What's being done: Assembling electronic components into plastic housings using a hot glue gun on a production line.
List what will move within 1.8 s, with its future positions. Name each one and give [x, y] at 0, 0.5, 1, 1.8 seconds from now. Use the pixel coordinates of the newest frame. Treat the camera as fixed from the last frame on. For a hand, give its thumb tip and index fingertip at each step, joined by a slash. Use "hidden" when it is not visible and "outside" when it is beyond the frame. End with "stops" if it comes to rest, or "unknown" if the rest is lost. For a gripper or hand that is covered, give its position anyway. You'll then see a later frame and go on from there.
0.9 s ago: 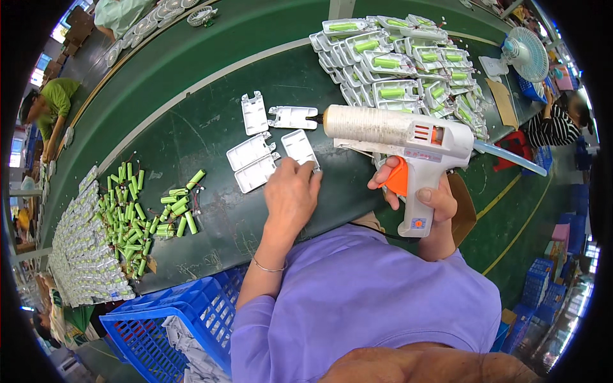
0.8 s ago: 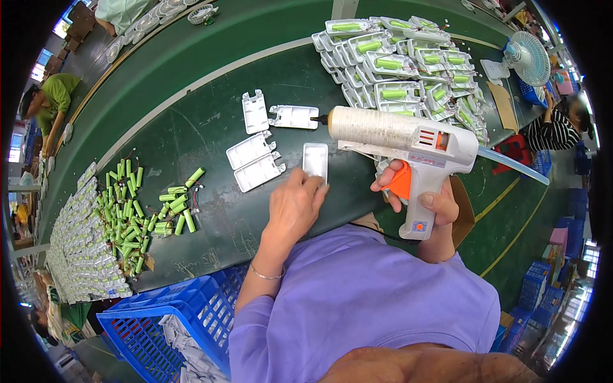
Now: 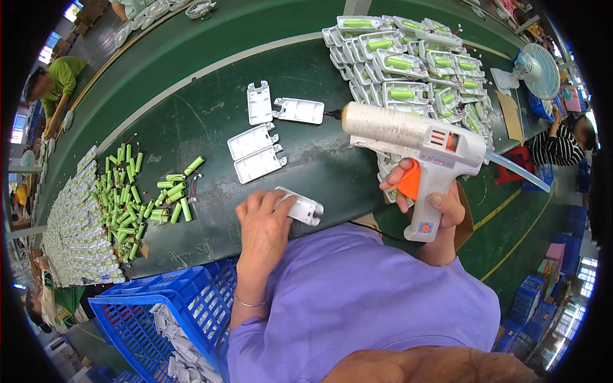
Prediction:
white plastic housing: [299, 206] [277, 188] stops
white plastic housing: [259, 103] [259, 103] [242, 108] [261, 114]
white plastic housing: [300, 110] [300, 110] [300, 110] [280, 54]
left hand: [288, 217]/[295, 198] [267, 187]/[255, 173] [230, 106]/[236, 96] [281, 71]/[280, 72]

